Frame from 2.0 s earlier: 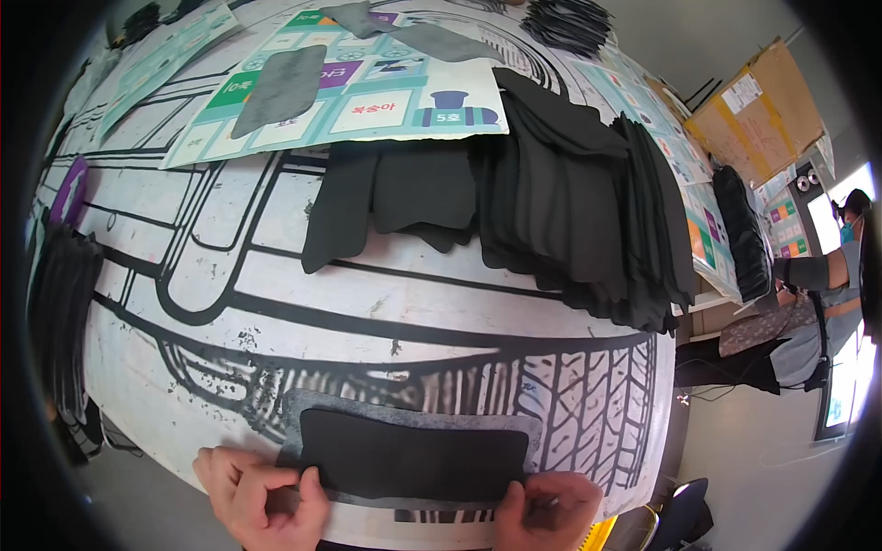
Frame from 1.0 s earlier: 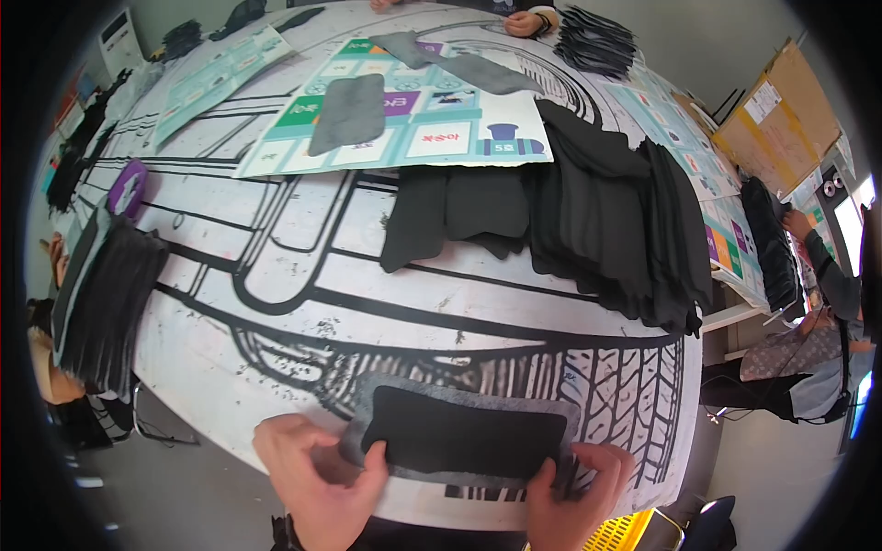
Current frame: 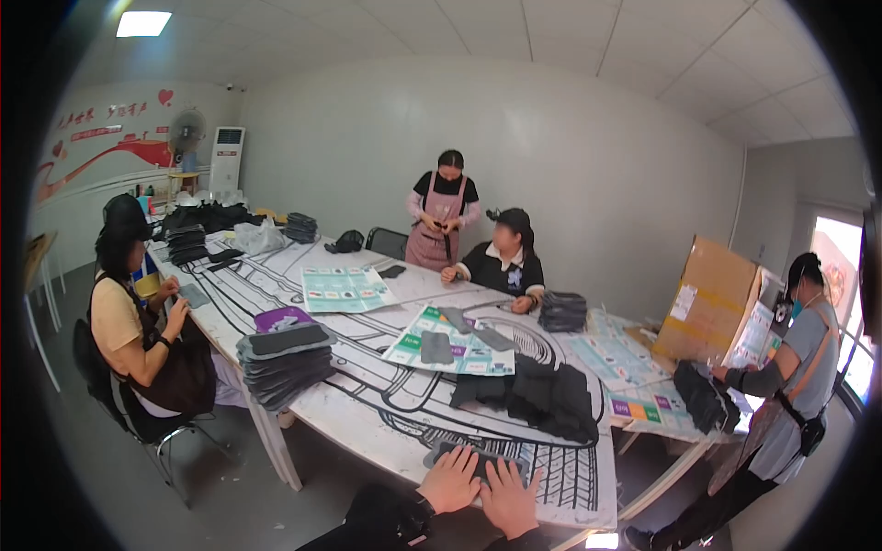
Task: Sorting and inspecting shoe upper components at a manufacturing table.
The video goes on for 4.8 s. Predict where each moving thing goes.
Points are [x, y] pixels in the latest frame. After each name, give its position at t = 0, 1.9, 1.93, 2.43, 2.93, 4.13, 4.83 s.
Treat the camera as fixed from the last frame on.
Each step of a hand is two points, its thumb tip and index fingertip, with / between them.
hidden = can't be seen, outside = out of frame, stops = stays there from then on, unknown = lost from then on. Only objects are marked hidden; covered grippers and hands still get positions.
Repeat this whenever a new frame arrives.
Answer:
black fabric panel on grey backing: [481, 464] [481, 464] [481, 464] [481, 464] [481, 464] [481, 464] [455, 492]
right hand: [482, 486]/[489, 464] [476, 492]/[495, 472] [476, 492]/[495, 472] [544, 465]/[541, 458] [549, 470]/[548, 471] [541, 474]/[540, 474] [530, 512]/[510, 528]

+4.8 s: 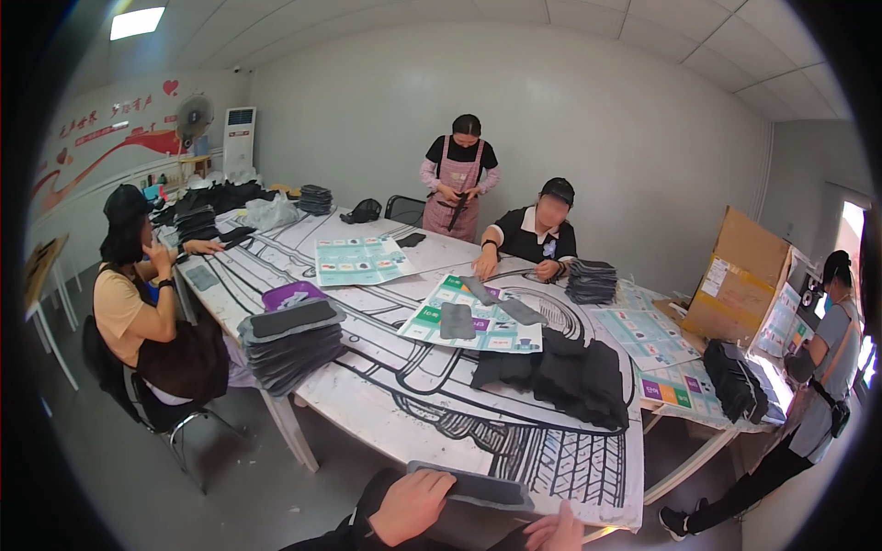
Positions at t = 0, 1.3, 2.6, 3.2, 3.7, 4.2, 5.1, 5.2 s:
black fabric panel on grey backing: [471, 486] [325, 334] [293, 315] stops
left hand: [450, 510]/[454, 477] [287, 354]/[291, 349] [457, 430]/[458, 423] [533, 536]/[548, 515] [522, 514]/[536, 495] [426, 318]/[425, 299] [432, 325]/[422, 320] [433, 326]/[424, 321]
right hand: [552, 508]/[528, 524] [471, 523]/[464, 509] [574, 460]/[566, 462] [570, 465]/[565, 466] stops

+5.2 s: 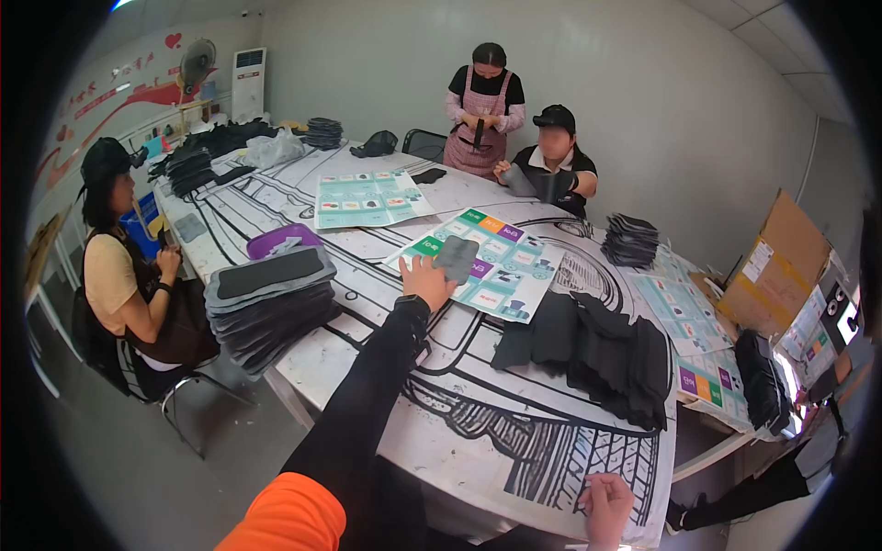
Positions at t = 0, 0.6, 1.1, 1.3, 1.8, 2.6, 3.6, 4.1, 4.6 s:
grey fabric backing piece: [456, 258] [449, 260] [445, 252] [444, 252] [445, 269] [506, 466] [499, 458] stops
left hand: [447, 281]/[437, 274] [436, 284]/[431, 279] [431, 258]/[425, 255] [431, 250]/[425, 247] [439, 244]/[432, 242] [533, 495]/[522, 493] [169, 332]/[119, 305] [106, 289]/[83, 261] [216, 466]/[179, 427]
right hand: [592, 477]/[587, 477] [590, 479]/[585, 476] [592, 478]/[586, 476] [588, 478]/[583, 476] [582, 479]/[575, 482] [572, 483]/[573, 479] [579, 473]/[583, 467] unknown

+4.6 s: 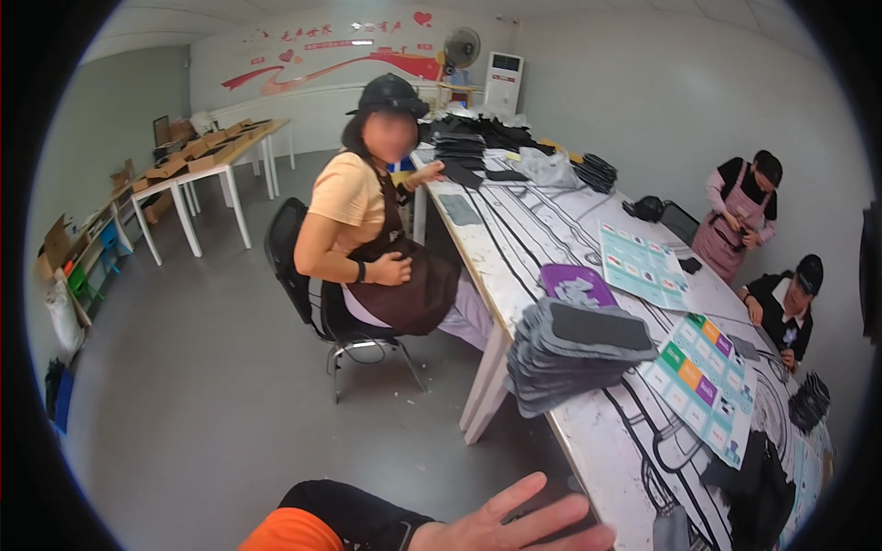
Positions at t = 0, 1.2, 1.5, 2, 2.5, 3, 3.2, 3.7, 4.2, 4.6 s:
black fabric panel: hidden hidden hidden hidden hidden hidden hidden hidden [766, 460] [828, 429]
left hand: [567, 537]/[593, 511] outside/[695, 518] [643, 528]/[660, 517] [641, 517]/[661, 511] [637, 517]/[634, 520] [634, 511]/[634, 516] [632, 505]/[632, 511] [636, 508]/[636, 513] [632, 504]/[633, 510] [636, 503]/[640, 507]
right hand: outside outside outside outside outside outside outside [781, 473]/[791, 468] [759, 472]/[773, 465] unknown

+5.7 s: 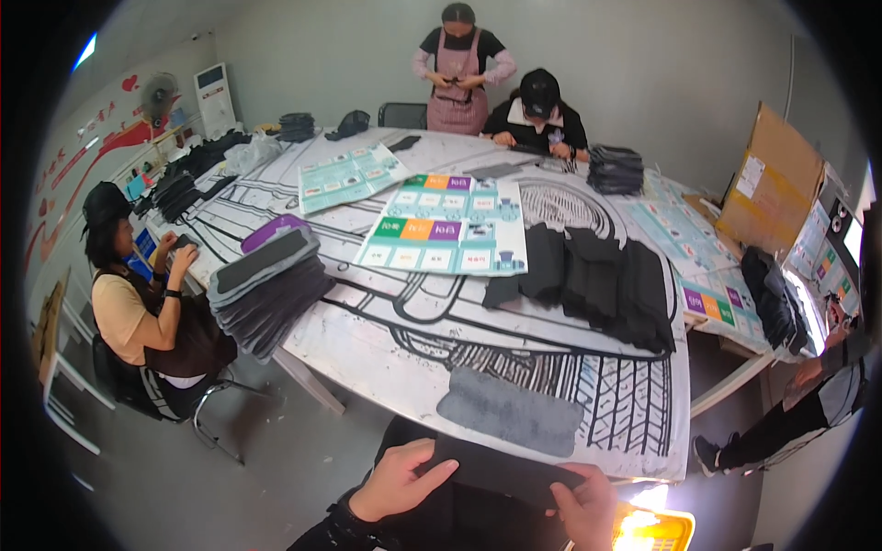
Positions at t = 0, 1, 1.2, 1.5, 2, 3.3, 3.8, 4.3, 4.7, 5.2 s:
black fabric panel: [504, 474] [519, 412] stops
left hand: [457, 464]/[446, 460] [463, 402]/[448, 405] [458, 404]/[444, 403] [461, 401]/[444, 402] [462, 407]/[444, 406] [456, 413]/[441, 408] stops
right hand: [552, 482]/[559, 465] [569, 432]/[573, 427] [566, 434]/[571, 427] [565, 433]/[569, 425] [572, 436]/[574, 428] unknown

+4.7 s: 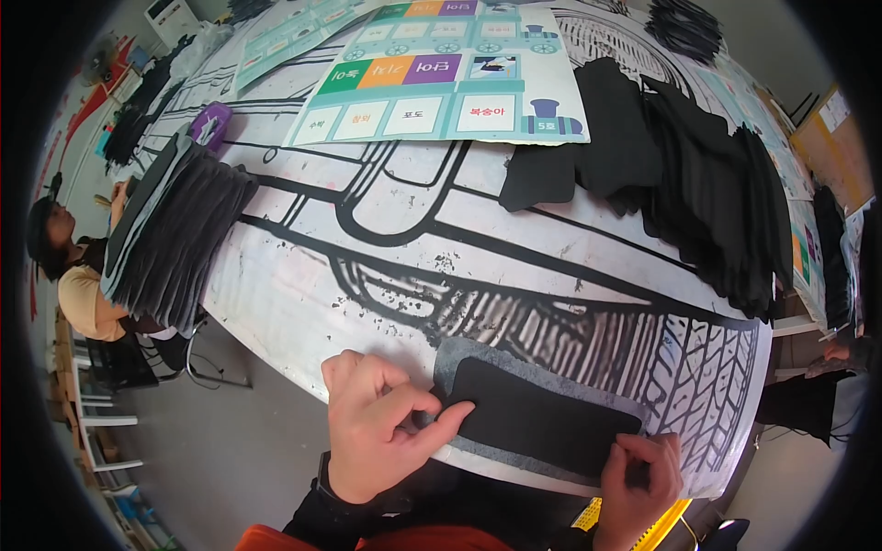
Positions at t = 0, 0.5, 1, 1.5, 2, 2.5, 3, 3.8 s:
grey fabric backing piece: [540, 415] [540, 415] [540, 415] [540, 415] [540, 415] [540, 415] [537, 418] [558, 402]
black fabric panel: [542, 417] [545, 416] [542, 417] [536, 418] [538, 417] [534, 418] [537, 420] [558, 402]
left hand: [456, 408]/[429, 414] [456, 408]/[429, 412] [451, 407]/[424, 413] [442, 409]/[418, 411] [442, 410]/[416, 411] [444, 411]/[415, 412] [472, 397]/[464, 361] [529, 426]/[516, 367]
right hand: [619, 452]/[626, 445] [625, 439]/[632, 433] [617, 451]/[623, 444] [608, 452]/[648, 433] [636, 471]/[658, 450] [638, 480]/[649, 472] [586, 466]/[598, 440] [551, 468]/[585, 421]

